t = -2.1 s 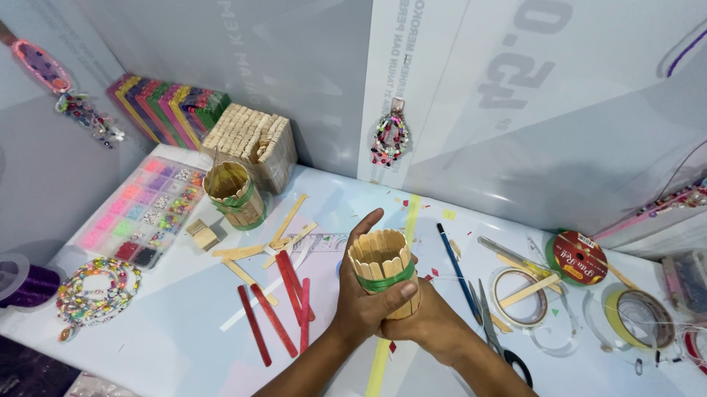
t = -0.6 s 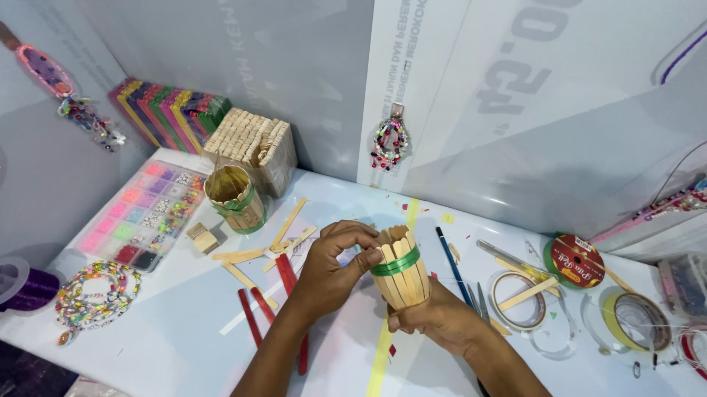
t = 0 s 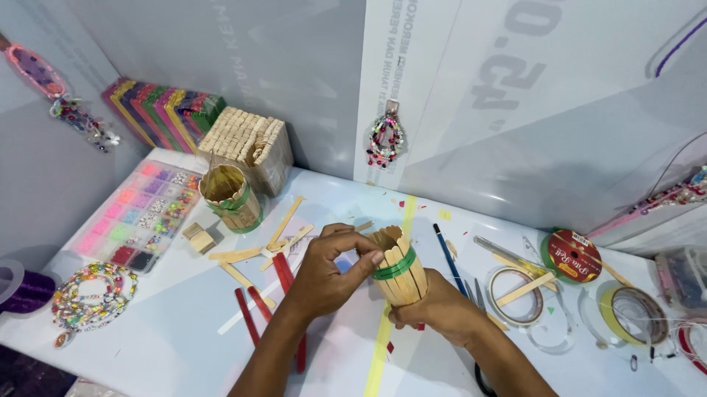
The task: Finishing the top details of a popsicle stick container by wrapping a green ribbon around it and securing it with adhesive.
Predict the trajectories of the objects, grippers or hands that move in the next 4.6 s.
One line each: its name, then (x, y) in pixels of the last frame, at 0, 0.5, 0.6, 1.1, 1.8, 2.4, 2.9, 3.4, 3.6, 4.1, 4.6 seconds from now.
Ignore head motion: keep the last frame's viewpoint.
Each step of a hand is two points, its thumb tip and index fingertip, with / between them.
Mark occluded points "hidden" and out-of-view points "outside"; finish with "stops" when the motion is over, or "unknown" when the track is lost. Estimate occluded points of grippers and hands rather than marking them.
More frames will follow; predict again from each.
popsicle stick container with green ribbon and blue bottle neck: (399, 268) (395, 266) (395, 267) (397, 266) (395, 258) (386, 263) (376, 261) (367, 251) (368, 251) (342, 238) (339, 240)
left hand: (381, 255)/(380, 260) (384, 249)/(381, 258) (385, 247)/(384, 255) (387, 247)/(387, 244) (385, 247)/(368, 207) (414, 274)/(410, 264) (400, 271)/(401, 258) (398, 256)/(390, 246) (400, 255)/(391, 246) (372, 236)/(358, 223) (365, 238)/(346, 213)
right hand: (391, 320)/(390, 304) (387, 315)/(390, 299) (385, 316)/(387, 297) (386, 317)/(388, 303) (381, 307)/(384, 287) (369, 315)/(362, 284) (384, 315)/(375, 300) (394, 291)/(396, 249) (392, 293)/(396, 252) (394, 283)/(398, 285) (377, 285)/(377, 283)

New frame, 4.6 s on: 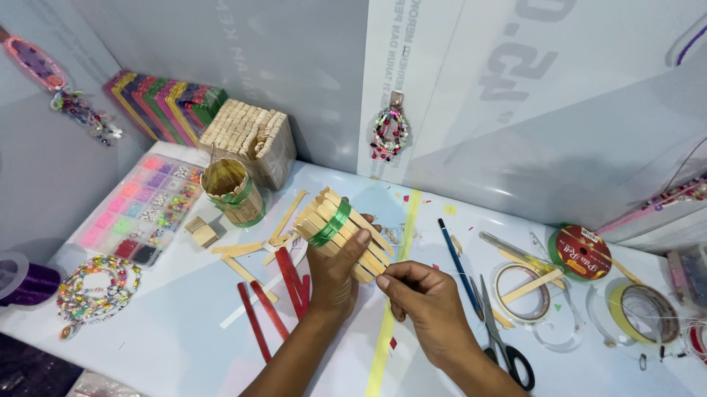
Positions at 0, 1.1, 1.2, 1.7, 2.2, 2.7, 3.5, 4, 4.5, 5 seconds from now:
popsicle stick container with green ribbon and blue bottle neck: (341, 235) (344, 237) (345, 237) (346, 236) (346, 236) (380, 255) (386, 256) (402, 249) (395, 268) (408, 268)
left hand: (368, 233)/(349, 208) (369, 235)/(349, 206) (369, 236)/(350, 206) (372, 233)/(358, 216) (372, 238)/(359, 216) (415, 271)/(408, 250) (424, 275)/(417, 263) (430, 280)/(411, 231) (412, 316)/(418, 282) (389, 268)/(416, 270)
right hand: (380, 281)/(380, 279) (384, 276)/(384, 275) (386, 276)/(388, 275) (387, 269)/(390, 276) (394, 274)/(396, 270) (375, 307)/(373, 252) (376, 291)/(374, 260) (383, 297)/(377, 267) (381, 327)/(361, 281) (394, 328)/(382, 318)

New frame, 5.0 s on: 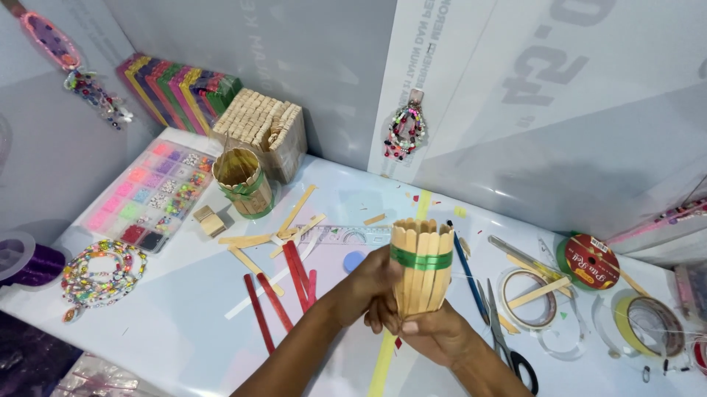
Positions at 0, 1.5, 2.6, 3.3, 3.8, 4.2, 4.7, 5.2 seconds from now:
popsicle stick container with green ribbon and blue bottle neck: (421, 268) (447, 235) (410, 294) (394, 320) (418, 278) (410, 284) (413, 304) (411, 300)
left hand: (405, 267)/(427, 270) (412, 256)/(410, 259) (421, 336)/(421, 233) (434, 331)/(420, 306) (440, 304)/(427, 284) (432, 310)/(426, 291) (441, 330)/(439, 311) (438, 321)/(436, 305)
right hand: (404, 327)/(392, 317) (406, 268)/(415, 260) (423, 285)/(426, 282) (435, 269)/(432, 278) (451, 280)/(444, 256) (428, 294)/(432, 285) (428, 322)/(447, 292) (435, 309)/(444, 293)

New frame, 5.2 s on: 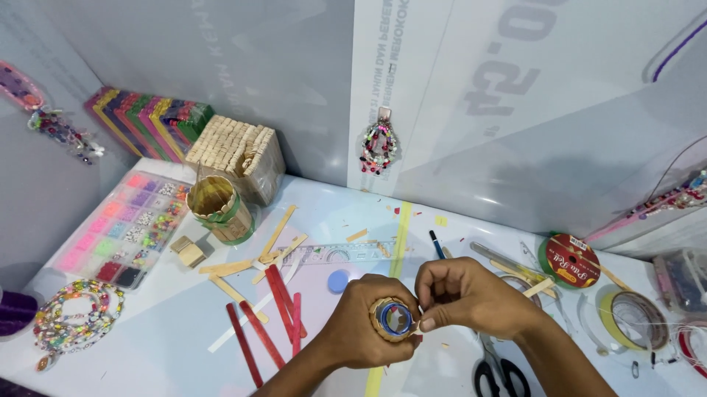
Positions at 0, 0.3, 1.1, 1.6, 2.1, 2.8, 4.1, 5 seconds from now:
popsicle stick container with green ribbon and blue bottle neck: (393, 320) (391, 316) (393, 337) (396, 336) (373, 316) (342, 280) (370, 289) (373, 290)
left hand: (421, 340)/(417, 323) (420, 336)/(415, 320) (416, 367)/(405, 357) (426, 361)/(417, 339) (400, 336)/(401, 315) (372, 291)/(370, 274) (392, 298)/(387, 287) (398, 304)/(394, 289)
right hand: (418, 326)/(426, 309) (414, 320)/(419, 300) (403, 382)/(368, 336) (404, 377)/(371, 337) (413, 319)/(392, 272) (413, 314)/(414, 310) (434, 306)/(438, 309) (392, 296)/(386, 284)

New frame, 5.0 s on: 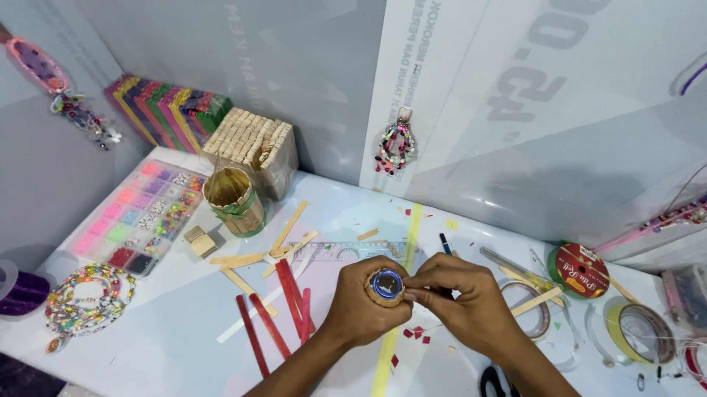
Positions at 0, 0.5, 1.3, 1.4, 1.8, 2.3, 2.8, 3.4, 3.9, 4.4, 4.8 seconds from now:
popsicle stick container with green ribbon and blue bottle neck: (386, 288) (386, 292) (382, 298) (383, 297) (381, 295) (378, 294) (377, 293) (358, 277) (379, 293) (389, 298) (389, 296)
white adhesive tape roll: (523, 311) (523, 311) (523, 311) (523, 311) (523, 311) (523, 311) (523, 311) (523, 303) (497, 278) (458, 279) (466, 272)
left hand: (410, 303)/(408, 288) (413, 306)/(405, 291) (409, 307)/(398, 293) (411, 308)/(398, 295) (409, 305)/(400, 290) (405, 303)/(392, 289) (407, 303)/(398, 288) (385, 285)/(378, 269) (409, 306)/(404, 290) (416, 311)/(414, 293) (417, 309)/(415, 289)
right hand: (406, 295)/(400, 282) (413, 300)/(405, 287) (399, 287)/(396, 280) (399, 287)/(397, 281) (400, 288)/(406, 282) (395, 281)/(391, 276) (402, 287)/(393, 272) (513, 331)/(517, 336) (504, 284)/(498, 287) (439, 303)/(439, 288) (441, 297)/(443, 286)

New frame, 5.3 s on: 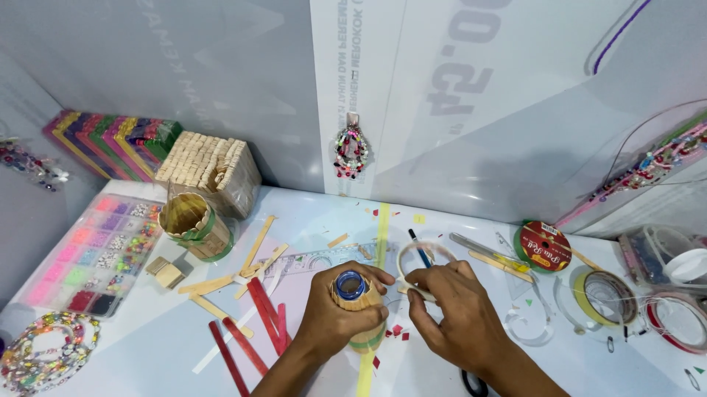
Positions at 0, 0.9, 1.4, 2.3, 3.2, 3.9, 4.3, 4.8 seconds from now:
popsicle stick container with green ribbon and blue bottle neck: (357, 304) (362, 312) (360, 301) (358, 290) (352, 294) stops
white adhesive tape roll: (426, 270) (411, 275) (439, 280) hidden (388, 301) (390, 302) (386, 300) (384, 297)
left hand: (386, 312)/(382, 292) (391, 326)/(388, 300) (389, 310)/(380, 295) (386, 301)/(382, 279) (378, 299)/(369, 281) (383, 300)/(371, 288) (379, 298)/(367, 287) (371, 299)/(364, 286)
right hand: (411, 295)/(410, 283) (411, 286)/(403, 280) (422, 279)/(416, 277) (375, 296)/(378, 291) (369, 300)/(369, 282) (369, 302)/(369, 286) (375, 299)/(367, 284) (362, 299)/(374, 294)

